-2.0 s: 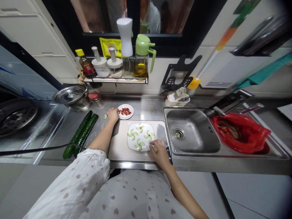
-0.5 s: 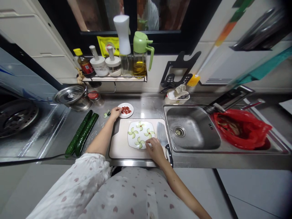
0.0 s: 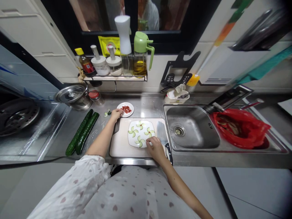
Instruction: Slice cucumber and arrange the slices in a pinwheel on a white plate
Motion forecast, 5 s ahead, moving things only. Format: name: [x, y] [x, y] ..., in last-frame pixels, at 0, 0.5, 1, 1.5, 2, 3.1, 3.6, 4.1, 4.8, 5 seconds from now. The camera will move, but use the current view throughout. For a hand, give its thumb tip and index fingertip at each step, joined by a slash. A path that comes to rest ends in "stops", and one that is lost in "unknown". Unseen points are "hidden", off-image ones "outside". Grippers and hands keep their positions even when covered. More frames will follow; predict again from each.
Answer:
small red chili piece: hidden hidden [120, 115] [122, 116] [130, 124] [137, 127] [140, 130] [144, 136] [139, 141] [139, 141]
left hand: [123, 110]/[123, 111] [123, 113]/[124, 112] [120, 113]/[120, 113] [123, 115]/[123, 114] [131, 123]/[131, 123] [137, 128]/[136, 126] [140, 131]/[140, 128] [135, 133]/[135, 132] [137, 140]/[137, 139] [137, 140]/[138, 139]
right hand: [148, 142]/[146, 143] [147, 141]/[145, 143] [148, 142]/[146, 144] [144, 138]/[142, 139] [134, 125]/[133, 126] [140, 129]/[138, 129] [141, 132]/[140, 133] [145, 136]/[144, 138] [141, 141]/[141, 142] [140, 140]/[141, 142]

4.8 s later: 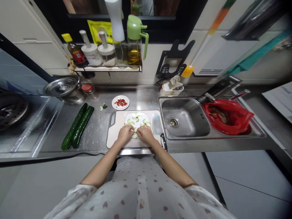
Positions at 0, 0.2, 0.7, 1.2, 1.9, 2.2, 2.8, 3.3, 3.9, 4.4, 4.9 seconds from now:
left hand: [133, 131]/[134, 130] [134, 131]/[134, 130] [134, 131]/[135, 131] [135, 131]/[134, 130] [134, 131]/[134, 130] [135, 131]/[134, 130] [131, 126]/[131, 125] [116, 108]/[116, 107] [119, 106]/[118, 105] [115, 104]/[116, 103] [117, 103]/[119, 103]
right hand: [137, 131]/[138, 133] [137, 131]/[137, 133] [137, 132]/[137, 132] [137, 131]/[137, 132] [138, 130]/[138, 132] [137, 130]/[138, 132] [140, 129]/[140, 131] [143, 128]/[142, 130] [145, 127]/[144, 128] stops

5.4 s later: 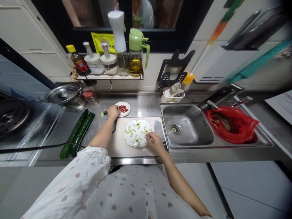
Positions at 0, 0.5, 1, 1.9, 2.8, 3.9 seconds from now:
small red chili piece: hidden hidden hidden hidden [120, 110] [125, 115]
left hand: [118, 109]/[118, 109] [121, 107]/[120, 107] [119, 114]/[119, 112] [118, 111]/[120, 111] [120, 111]/[120, 110] [128, 115]/[126, 112]
right hand: [147, 137]/[146, 137] [147, 136]/[145, 138] [146, 137]/[144, 139] [146, 137]/[145, 139] [144, 138]/[142, 140] [139, 127]/[138, 128]

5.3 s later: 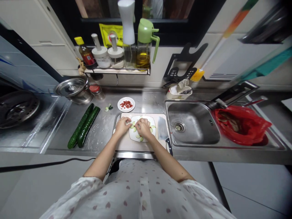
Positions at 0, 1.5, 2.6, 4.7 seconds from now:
left hand: [131, 124]/[130, 121] [133, 125]/[132, 124] [133, 125]/[132, 123] [128, 131]/[127, 129]
right hand: [136, 125]/[136, 126] [137, 125]/[137, 126] [136, 125]/[136, 126] [157, 135]/[157, 133]

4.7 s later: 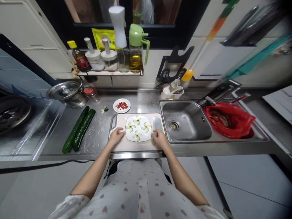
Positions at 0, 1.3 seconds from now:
left hand: [125, 132]/[123, 129] [125, 139]/[122, 132]

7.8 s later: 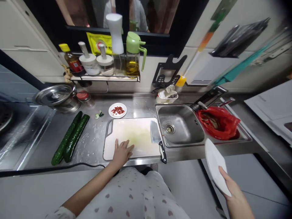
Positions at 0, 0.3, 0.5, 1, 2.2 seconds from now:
empty white square plate: hidden hidden [162, 130] [146, 116] [140, 111]
left hand: [131, 152]/[134, 146] [134, 147]/[135, 145] [140, 135]/[141, 135] [137, 121]/[135, 119] [132, 115]/[131, 114]

